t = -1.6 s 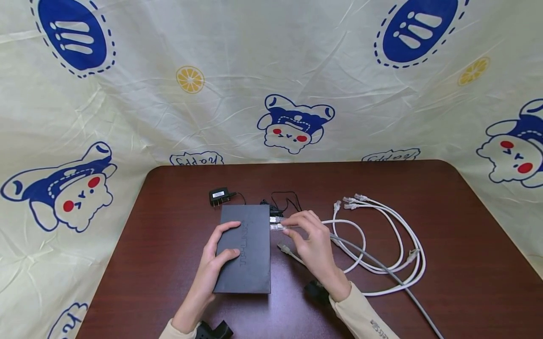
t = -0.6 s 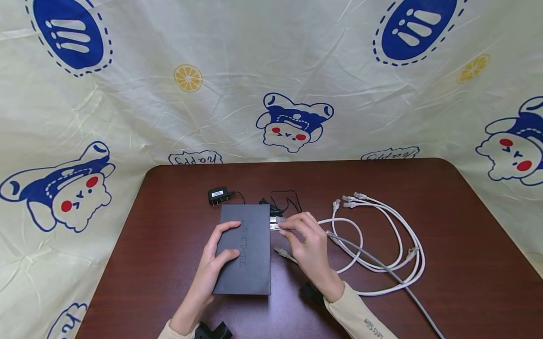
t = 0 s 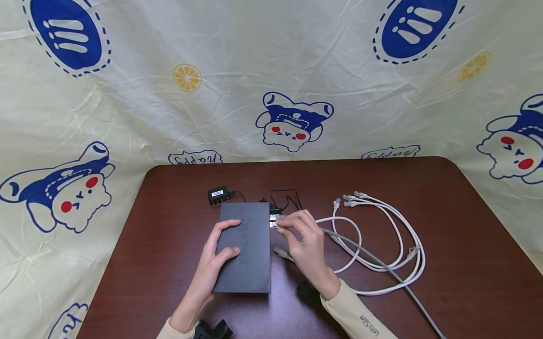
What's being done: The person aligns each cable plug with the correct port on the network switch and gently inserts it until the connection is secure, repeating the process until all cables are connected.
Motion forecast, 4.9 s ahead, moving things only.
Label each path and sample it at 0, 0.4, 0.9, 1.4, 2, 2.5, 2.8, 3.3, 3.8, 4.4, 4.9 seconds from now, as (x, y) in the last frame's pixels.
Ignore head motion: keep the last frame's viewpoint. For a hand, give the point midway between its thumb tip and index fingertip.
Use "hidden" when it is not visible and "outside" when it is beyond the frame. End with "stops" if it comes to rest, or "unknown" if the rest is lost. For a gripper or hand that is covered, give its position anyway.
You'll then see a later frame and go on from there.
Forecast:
right hand: (286, 223) (286, 222) (290, 223) (307, 219) (339, 211) (364, 204) (372, 204) (371, 203) (369, 203) (365, 210) (365, 207)

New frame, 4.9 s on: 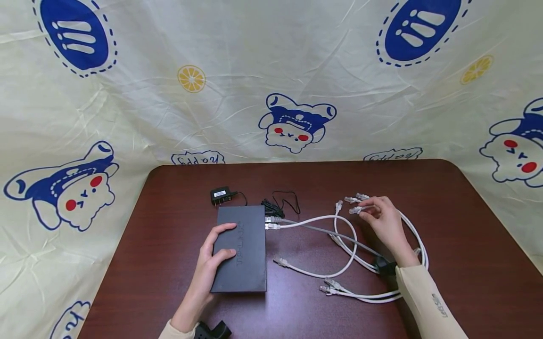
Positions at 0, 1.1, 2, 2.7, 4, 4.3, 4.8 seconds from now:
white ethernet cable: (423, 257) (401, 242) (392, 255) (389, 258) (391, 261) stops
right hand: (367, 209) (349, 206) (321, 218) (304, 226) (293, 229) (292, 231) (291, 233)

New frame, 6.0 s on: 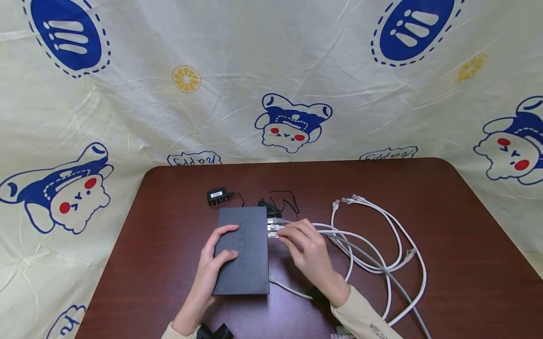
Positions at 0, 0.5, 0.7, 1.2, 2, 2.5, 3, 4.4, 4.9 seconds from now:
white ethernet cable: (386, 268) (386, 268) (386, 268) (386, 268) (386, 268) (386, 268) (386, 268) (398, 252) (401, 255)
right hand: (288, 234) (294, 231) (299, 230) (323, 220) (361, 204) (363, 204) (366, 206) (340, 219) (343, 213)

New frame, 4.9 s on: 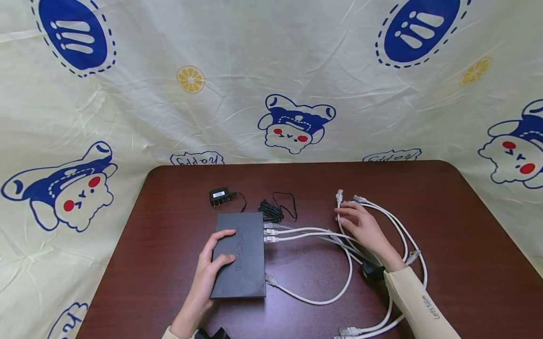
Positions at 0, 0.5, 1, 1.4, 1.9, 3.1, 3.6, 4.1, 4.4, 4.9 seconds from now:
white ethernet cable: (405, 258) (389, 260) (395, 250) (379, 222) (363, 217) (363, 223) (357, 223) stops
right hand: (346, 214) (359, 197) (365, 190) (359, 200) (344, 210) (311, 236) (298, 242) (291, 242) stops

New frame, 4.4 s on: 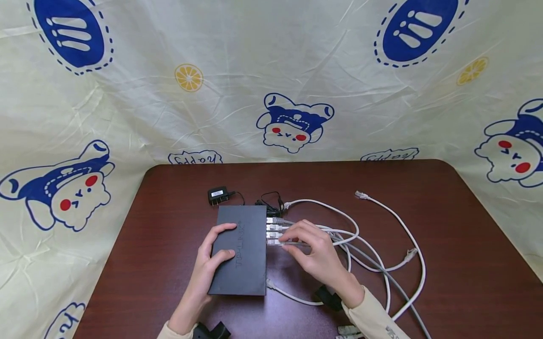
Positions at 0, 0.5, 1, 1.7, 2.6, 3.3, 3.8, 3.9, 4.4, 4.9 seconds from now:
right hand: (289, 241) (288, 243) (286, 243) (282, 242) (294, 237) (331, 231) (367, 233) (373, 234) (391, 244) (392, 253)

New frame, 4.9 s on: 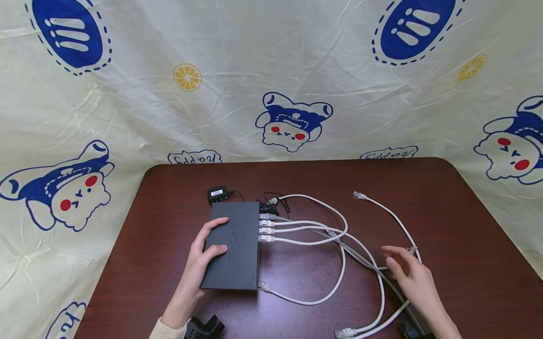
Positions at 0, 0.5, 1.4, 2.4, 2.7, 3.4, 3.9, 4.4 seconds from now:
short light gray ethernet cable: (371, 267) (372, 267) (371, 260) (367, 256) (368, 256) (375, 244) (383, 232) (392, 227)
right hand: (391, 251) (383, 252) (384, 245) (380, 246) (377, 246) (383, 240) (393, 230) (391, 225)

